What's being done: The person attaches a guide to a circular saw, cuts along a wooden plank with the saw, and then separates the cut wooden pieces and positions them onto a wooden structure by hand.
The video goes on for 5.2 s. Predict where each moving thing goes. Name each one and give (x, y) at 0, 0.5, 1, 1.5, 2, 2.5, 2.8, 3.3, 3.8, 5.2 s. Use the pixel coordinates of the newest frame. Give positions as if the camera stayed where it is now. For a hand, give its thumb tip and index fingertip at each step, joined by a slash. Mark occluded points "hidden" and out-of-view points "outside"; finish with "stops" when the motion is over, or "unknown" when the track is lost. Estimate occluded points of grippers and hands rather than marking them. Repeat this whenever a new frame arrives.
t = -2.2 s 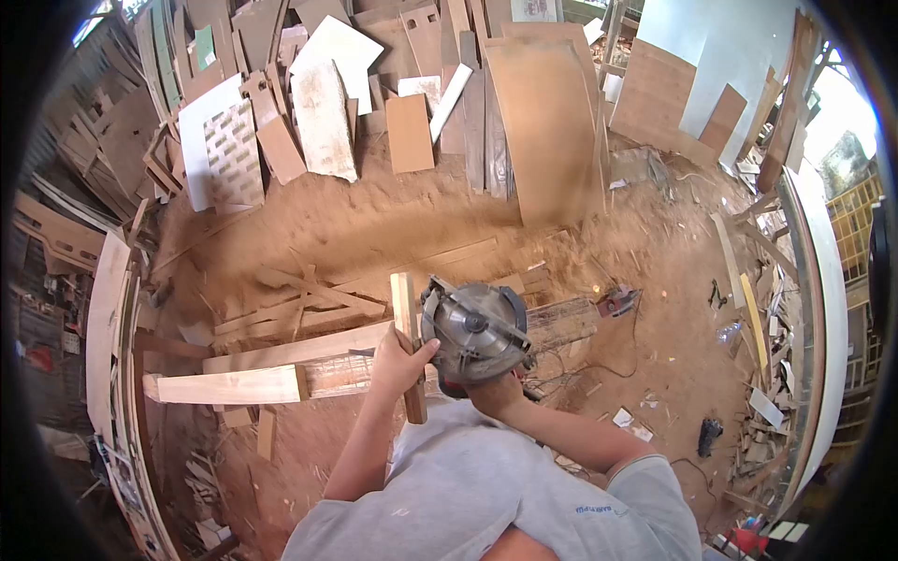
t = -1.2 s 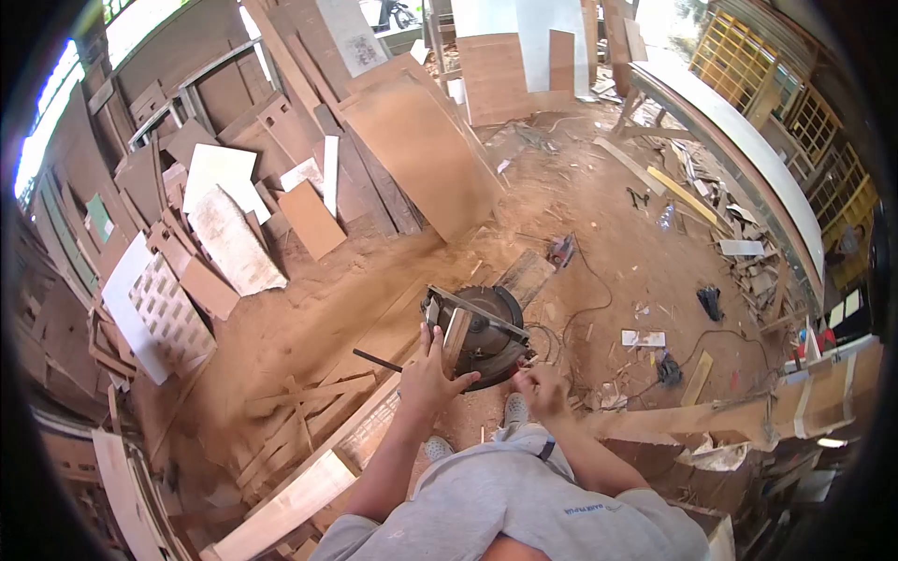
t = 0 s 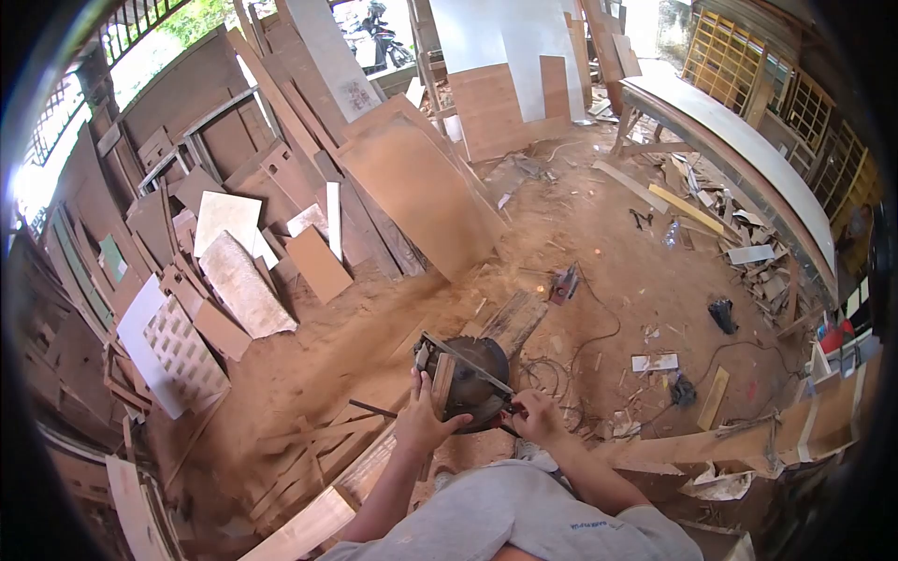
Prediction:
right hand: (516, 407)/(517, 398) (503, 403)/(518, 392) (522, 356)/(520, 346) (526, 358)/(523, 349) (525, 360)/(526, 346) (515, 400)/(523, 393) (504, 415)/(511, 419) (500, 426)/(513, 413) (519, 379)/(514, 388) (507, 413)/(508, 420)

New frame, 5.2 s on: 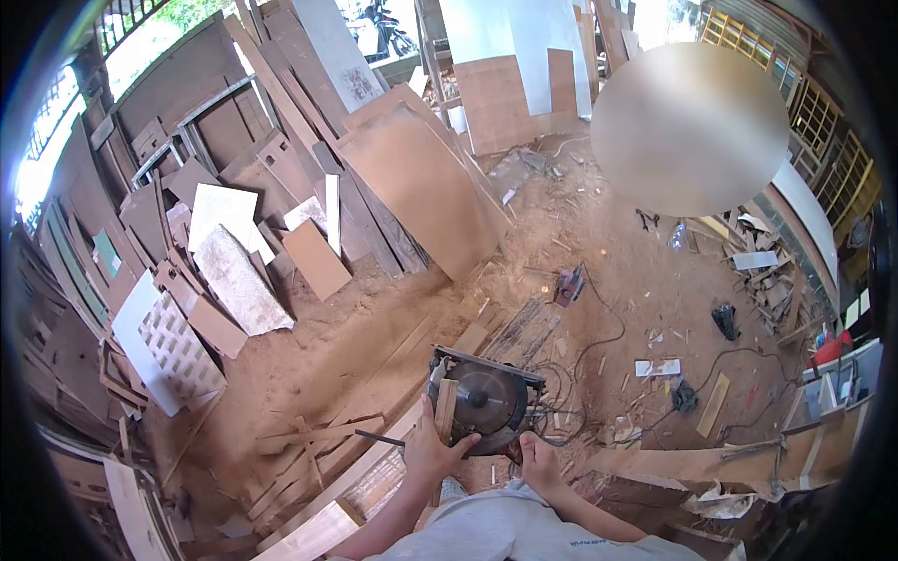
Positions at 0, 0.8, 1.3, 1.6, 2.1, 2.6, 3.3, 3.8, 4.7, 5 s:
red and gray circular saw: (483, 401) (484, 393) (461, 368) (419, 417) (310, 508) (281, 517) (288, 509) (306, 505) (298, 515) (303, 533)
wooden saw guide with metal rod: (445, 408) (405, 443) (397, 532) (340, 541) (202, 469) (187, 456) (201, 445) (244, 455) (267, 509) (275, 526)
left hand: (480, 438)/(420, 400) (423, 441)/(406, 429) (371, 538)/(395, 512) (339, 544)/(338, 538) (179, 463)/(190, 469) (164, 447)/(173, 450) (183, 429)/(190, 433) (234, 439)/(232, 441) (208, 444)/(206, 428) (135, 372)/(131, 365)
right hand: (521, 439)/(520, 444) (478, 446)/(474, 426) (473, 402)/(459, 382) (437, 436)/(425, 418) (363, 553)/(336, 541) (328, 560)/(303, 553) (333, 555)/(309, 544) (347, 553)/(325, 537) (320, 543)/(312, 523) (329, 546)/(321, 532)

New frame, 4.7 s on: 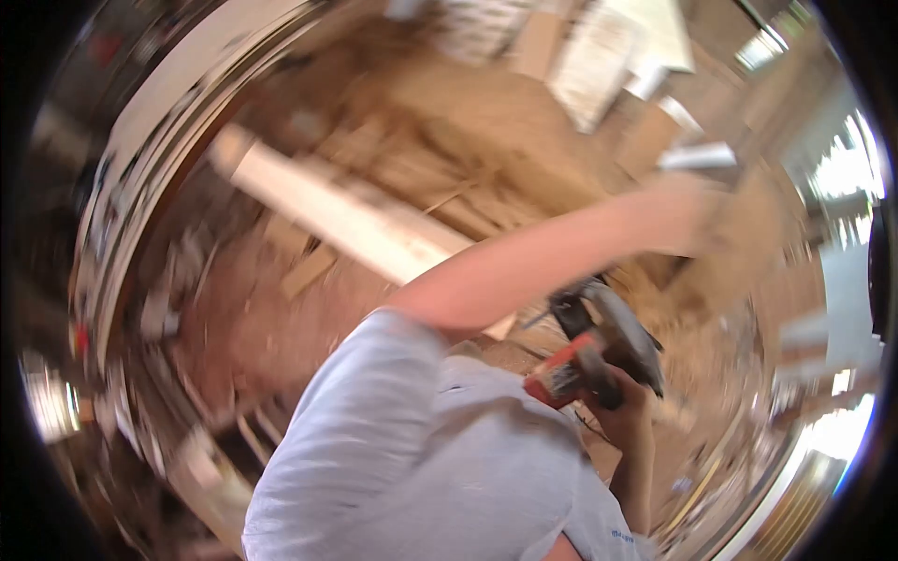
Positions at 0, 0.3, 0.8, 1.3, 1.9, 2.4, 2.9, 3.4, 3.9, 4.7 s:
red and gray circular saw: (600, 345) (550, 342) (579, 378) (541, 369) (550, 333) (547, 334) (540, 339) stops
wooden saw guide with metal rod: (552, 272) (526, 288) (535, 325) (493, 325) (531, 273) stops
left hand: (725, 253)/(718, 225) (807, 162)/(799, 136) (504, 333)/(494, 330) (483, 366)/(476, 361) (465, 348)/(467, 351) (463, 349)/(464, 349) (449, 357)/(450, 356) (464, 345)/(466, 348) (467, 346)/(467, 349) (455, 346)/(457, 349)
right hand: (582, 392)/(596, 367) (572, 398)/(580, 375) (581, 411)/(586, 384) (552, 387)/(556, 379) (529, 386)/(528, 364) (535, 391)/(526, 367) (533, 395)/(520, 368) (538, 389)/(532, 369) (530, 394)/(516, 366) (534, 388)/(520, 366)

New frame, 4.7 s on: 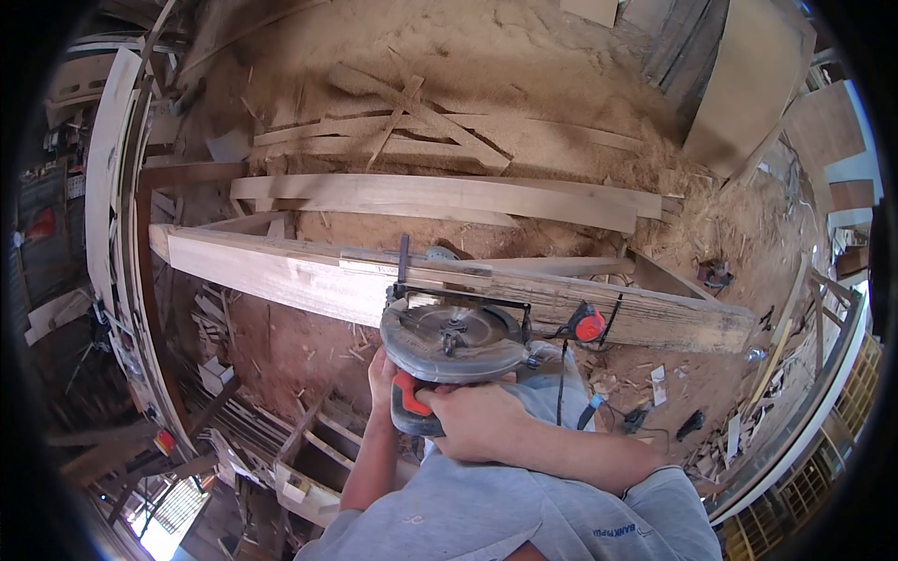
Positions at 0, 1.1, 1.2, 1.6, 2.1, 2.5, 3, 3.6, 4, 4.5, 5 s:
wooden saw guide with metal rod: (406, 262) (390, 283) (389, 283) (390, 281) (395, 277) (395, 276) (393, 274) stops
left hand: (397, 348)/(405, 346) (397, 348)/(400, 345) (396, 350)/(391, 344) (393, 355)/(395, 345) (398, 354)/(388, 341) (390, 356)/(379, 340) (395, 349)/(397, 345) (394, 356)/(387, 346) stops
right hand: (440, 437)/(427, 402) (422, 439)/(427, 403) stops

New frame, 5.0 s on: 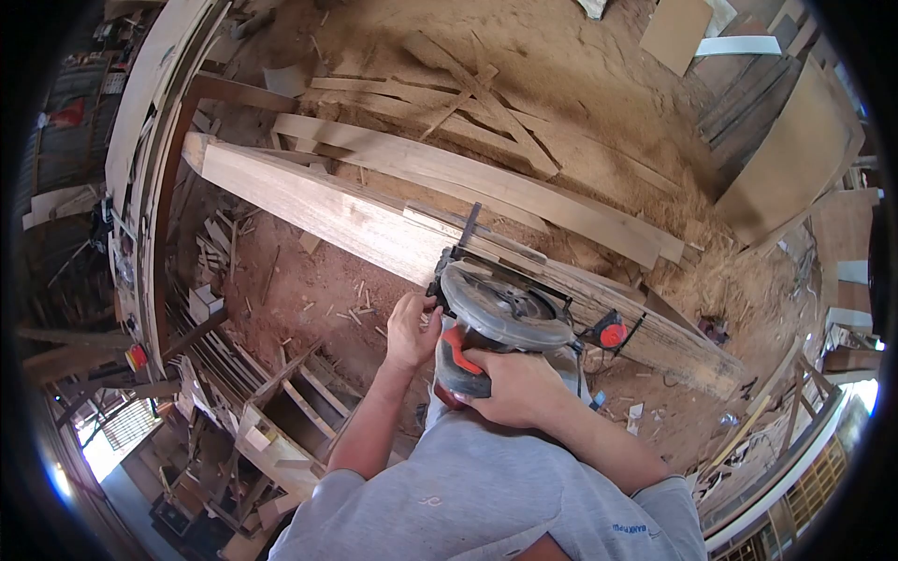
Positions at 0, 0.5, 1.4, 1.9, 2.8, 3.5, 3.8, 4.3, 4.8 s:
red and gray circular saw: (497, 318) (496, 318) (503, 317) (500, 320) (498, 315) (484, 308) (473, 304) (449, 294) (420, 278)
wooden saw guide with metal rod: (467, 233) (467, 232) (478, 231) (482, 235) (484, 241) (487, 234) (480, 229) (447, 217) (386, 204)
left hand: (439, 312)/(431, 305) (438, 311)/(429, 301) (429, 295)/(447, 300) (431, 296)/(446, 302) (427, 295)/(447, 300) (424, 294)/(441, 292) (418, 291)/(434, 288) (399, 283)/(414, 278) (367, 272)/(379, 266)
right hand: (461, 395)/(471, 367) (461, 396)/(472, 368) (450, 394)/(476, 371) (454, 394)/(485, 373) (450, 395)/(484, 375) (439, 387)/(470, 367) (429, 383)/(458, 361) (391, 365)/(428, 348) (339, 343)/(384, 327)

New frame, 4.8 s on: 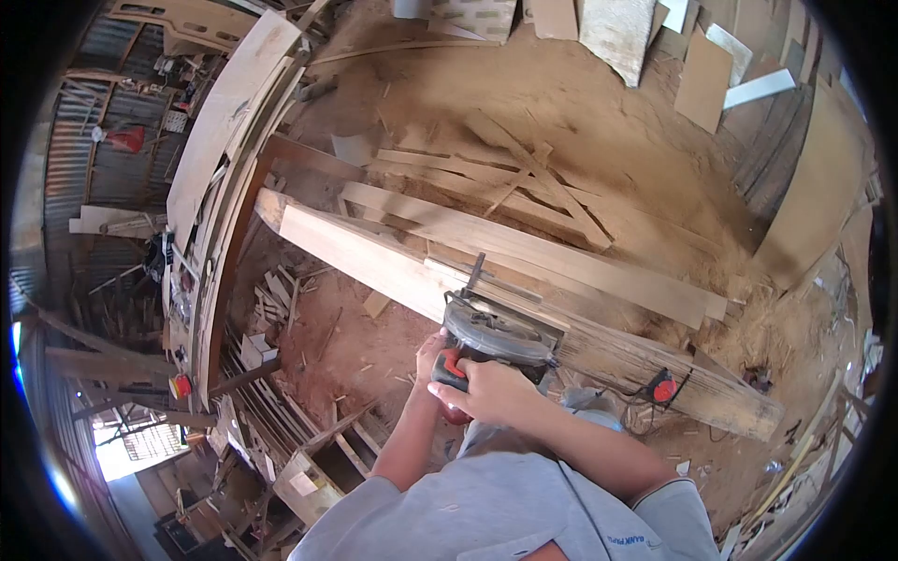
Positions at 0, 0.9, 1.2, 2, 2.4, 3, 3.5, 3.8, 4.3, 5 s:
red and gray circular saw: (494, 341) (435, 315) (422, 308) (393, 291) (376, 281) (353, 270) (332, 259) (315, 251) (296, 239) (277, 227)
wooden saw guide with metal rod: (476, 278) (419, 250) (417, 248) (364, 244) (336, 232) (332, 211) (306, 202) (292, 197) (275, 191) (266, 187)
left hand: (442, 336)/(453, 331) (398, 306)/(411, 309) (380, 307)/(392, 310) (360, 289)/(371, 292) (348, 279)/(361, 287) (331, 268)/(344, 271) (313, 259)/(326, 263) (300, 250)/(310, 255) (285, 240)/(296, 242) (269, 230)/(278, 232)
right hand: (434, 388)/(467, 379) (367, 344)/(408, 352) (355, 337)/(390, 346) (320, 327)/(345, 317) (312, 317)/(334, 305) (292, 294)/(314, 289) (271, 278)/(292, 271) (258, 268)/(279, 261) (244, 256)/(262, 251) (233, 244)/(250, 242)

